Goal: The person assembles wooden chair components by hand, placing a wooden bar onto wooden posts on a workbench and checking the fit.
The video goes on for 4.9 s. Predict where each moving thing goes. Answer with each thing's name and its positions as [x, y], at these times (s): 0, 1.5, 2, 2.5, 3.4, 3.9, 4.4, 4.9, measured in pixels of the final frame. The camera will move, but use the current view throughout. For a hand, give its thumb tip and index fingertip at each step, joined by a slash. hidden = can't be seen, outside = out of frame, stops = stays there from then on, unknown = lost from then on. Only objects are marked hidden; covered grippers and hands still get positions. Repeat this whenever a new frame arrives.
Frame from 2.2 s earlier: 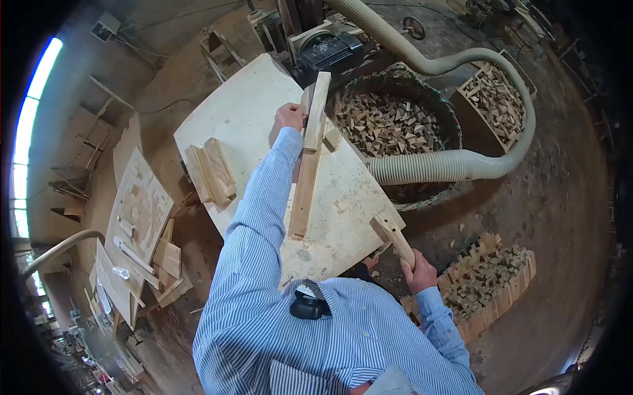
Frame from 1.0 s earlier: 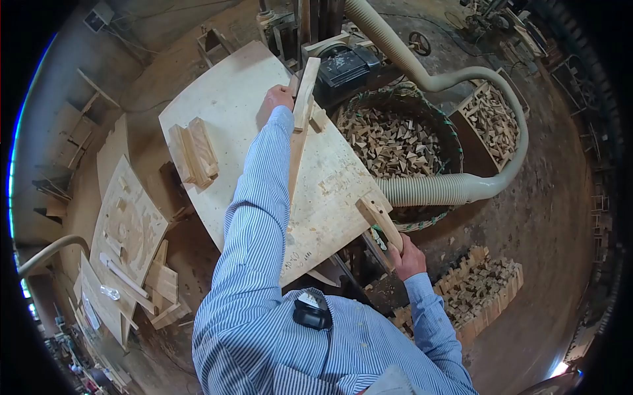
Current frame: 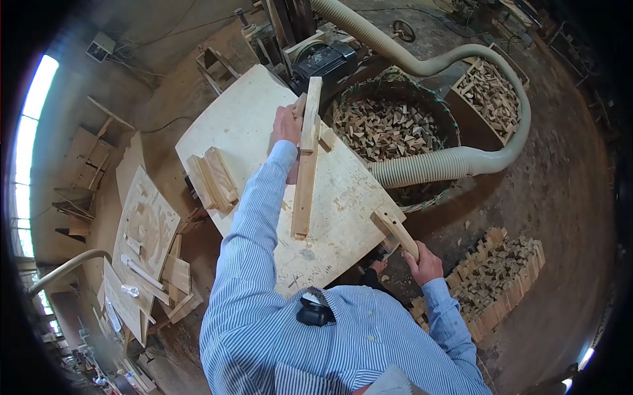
sliding plywood saw table with fence and handle: [287, 178] [274, 162] [267, 152] [278, 164] [290, 186] stops
short wooden block: [300, 106] [288, 91] [281, 86] [289, 93] [310, 159] [316, 154] stops
left hand: [296, 115]/[291, 106] [285, 93]/[284, 95] [279, 84]/[277, 87] [290, 93]/[288, 96] [316, 171]/[310, 161] [320, 168]/[311, 158] [318, 164]/[305, 155] [316, 160]/[303, 152]
right hand: [408, 254]/[415, 242] [393, 235]/[401, 222] [381, 218]/[390, 207] [395, 236]/[402, 224] [416, 257]/[424, 247] [420, 256]/[428, 244] [421, 253]/[427, 241] [424, 249]/[430, 236]

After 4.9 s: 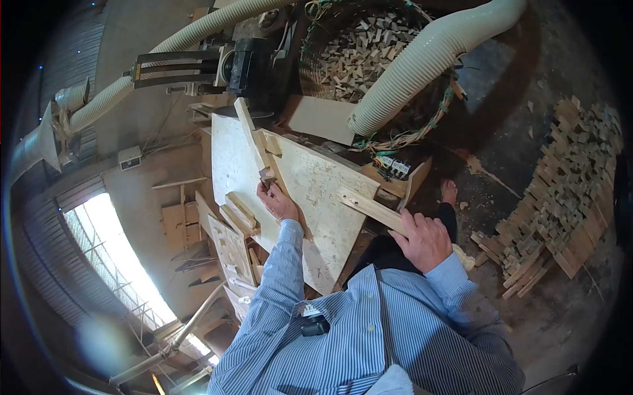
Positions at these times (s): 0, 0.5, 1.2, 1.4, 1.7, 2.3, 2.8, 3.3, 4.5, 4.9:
short wooden block: [267, 176] [265, 177] [262, 178] [260, 181] [313, 201] outside hidden hidden hidden hidden
wooden bar with dark grain: [232, 220] [232, 220] [232, 220] [232, 220] [232, 220] [232, 220] [242, 233] [250, 192] [262, 145] [250, 138]
left hand: [271, 184]/[261, 181] [270, 185]/[262, 182] [270, 185]/[262, 182] [270, 188]/[264, 181] [314, 208]/[308, 193] [304, 232]/[295, 218] [251, 244]/[246, 246] [254, 213]/[250, 214] [262, 169]/[258, 163] [249, 161]/[246, 156]
right hand: [395, 234]/[406, 211] [393, 234]/[403, 211] [391, 238]/[402, 214] [377, 236]/[386, 209] [328, 236]/[330, 202] outside [390, 222]/[394, 198] [380, 232]/[383, 204] [385, 227]/[398, 215] [359, 215]/[372, 206]

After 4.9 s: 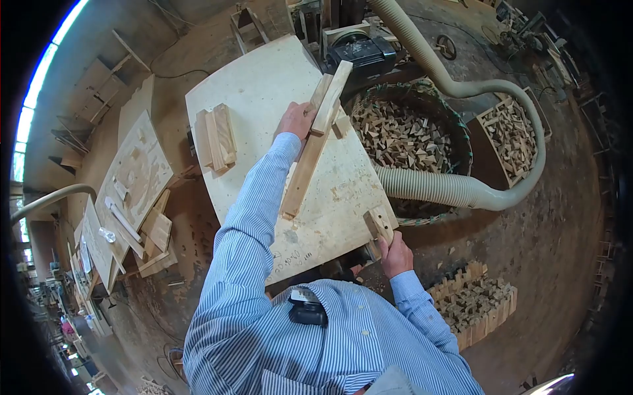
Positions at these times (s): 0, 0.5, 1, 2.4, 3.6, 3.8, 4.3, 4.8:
sliding plywood saw table with fence and handle: [291, 153] [282, 132] [281, 136] [295, 169] [282, 128] [282, 132] [291, 160] [298, 173]
wooden bar with dark grain: [318, 96] [308, 75] [309, 77] [326, 109] [308, 69] [309, 73] [287, 92] [330, 111]
left hand: [314, 111]/[308, 103] [304, 86]/[299, 81] [306, 87]/[301, 81] [322, 121]/[317, 115] [305, 75]/[301, 77] [307, 82]/[304, 82] [282, 108]/[280, 96] [318, 132]/[322, 117]
right hand: [381, 239]/[392, 239] [370, 204]/[383, 206] [373, 206]/[385, 208] [388, 255]/[399, 254] [369, 197]/[381, 199] [371, 204]/[384, 207] [384, 239]/[395, 240] [392, 259]/[401, 258]

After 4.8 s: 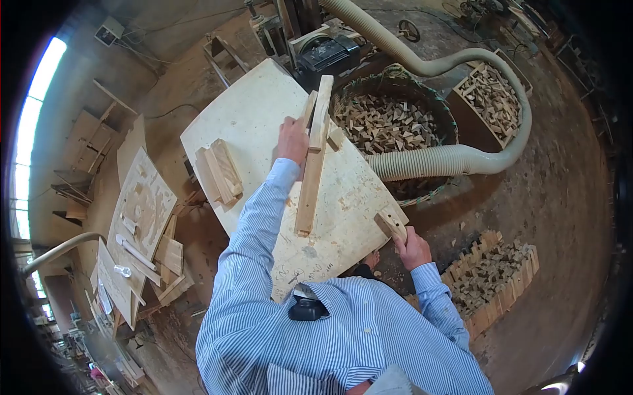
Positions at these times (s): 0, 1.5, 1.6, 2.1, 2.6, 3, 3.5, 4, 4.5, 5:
sliding plywood saw table with fence and handle: [292, 176] [282, 151] [276, 144] [264, 126] [273, 137] [287, 161] [296, 177] [296, 172] [290, 168] [283, 158]
wooden bar with dark grain: [308, 111] [298, 92] [293, 88] [283, 78] [287, 85] [292, 95] [308, 113] [311, 106] [308, 100] [303, 93]
left hand: [299, 132]/[301, 117] [294, 98]/[293, 100] [290, 94]/[289, 95] [281, 82]/[280, 84] [286, 90]/[286, 90] [288, 105]/[285, 98] [292, 121]/[289, 123] [306, 113]/[303, 114] [304, 106]/[305, 109] [301, 98]/[300, 101]
right hand: [396, 235]/[405, 233] [380, 213]/[391, 211] [375, 206]/[387, 204] [361, 179]/[372, 179] [369, 192]/[382, 193] [385, 220]/[397, 220] [395, 238]/[405, 236] [395, 240]/[406, 236] [393, 235]/[402, 229] [388, 224]/[397, 220]

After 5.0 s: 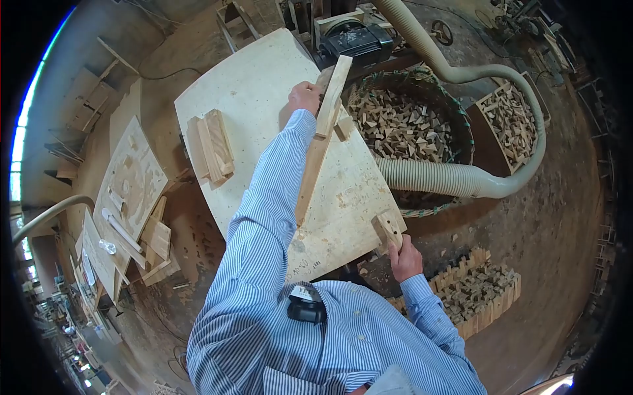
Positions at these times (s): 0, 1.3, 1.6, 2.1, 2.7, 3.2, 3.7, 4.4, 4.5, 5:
sliding plywood saw table with fence and handle: [290, 155] [275, 134] [286, 155] [311, 214] [311, 214] [311, 214] [298, 191] [268, 120] [261, 113] [249, 92]
wooden bar with dark grain: [321, 82] [307, 66] [313, 77] [361, 196] [369, 134] [356, 140] [348, 129] [316, 70] [311, 63] [304, 49]
left hand: [318, 88]/[317, 91] [307, 69]/[305, 72] [309, 80]/[306, 78] [361, 190]/[361, 184] [354, 184]/[346, 160] [357, 185]/[353, 157] [351, 163]/[341, 138] [321, 93]/[311, 75] [316, 87]/[307, 69] [308, 69]/[300, 54]
right hand: [390, 243]/[400, 239] [378, 214]/[389, 215] [387, 236]/[398, 229] [366, 204]/[372, 190] [366, 133]/[371, 123] [357, 145]/[364, 132] [394, 271]/[406, 253] [371, 208]/[384, 208] [367, 199]/[380, 200] [357, 170]/[372, 175]

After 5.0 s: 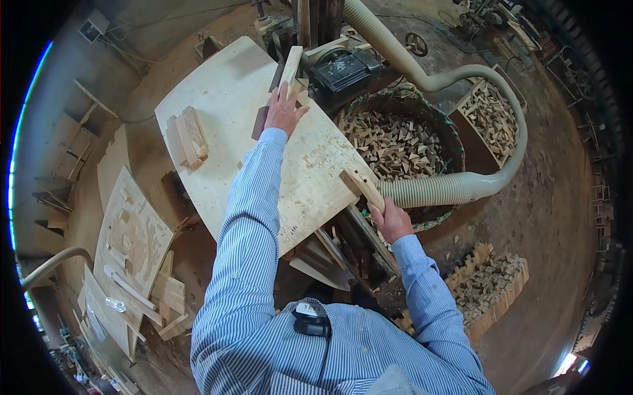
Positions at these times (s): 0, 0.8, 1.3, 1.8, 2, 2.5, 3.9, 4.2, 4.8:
sliding plywood saw table with fence and handle: [259, 143] [263, 142] [259, 140] [277, 170] [287, 185] [299, 219] [320, 231] [324, 229] [319, 210]
wooden bar with dark grain: [300, 86] [302, 89] [299, 88] [320, 107] [336, 115] hidden hidden hidden hidden
pale wooden bar: [196, 132] [196, 132] [196, 132] [196, 132] [196, 132] [222, 177] [326, 145] [325, 143] [314, 131]
left hand: [307, 107]/[297, 91] [311, 109]/[300, 93] [309, 106]/[298, 89] [332, 129]/[318, 107] [352, 132]/[338, 107] [261, 185]/[239, 173] [324, 161]/[322, 152] [325, 162]/[320, 154] [319, 145]/[310, 137]
right hand: [372, 206]/[386, 207] [377, 203]/[391, 206] [374, 200]/[387, 203] [394, 229]/[405, 228] [402, 244]/[411, 239] [416, 266]/[422, 263] [424, 282]/[431, 278] [422, 282]/[430, 278] [415, 272]/[423, 268]

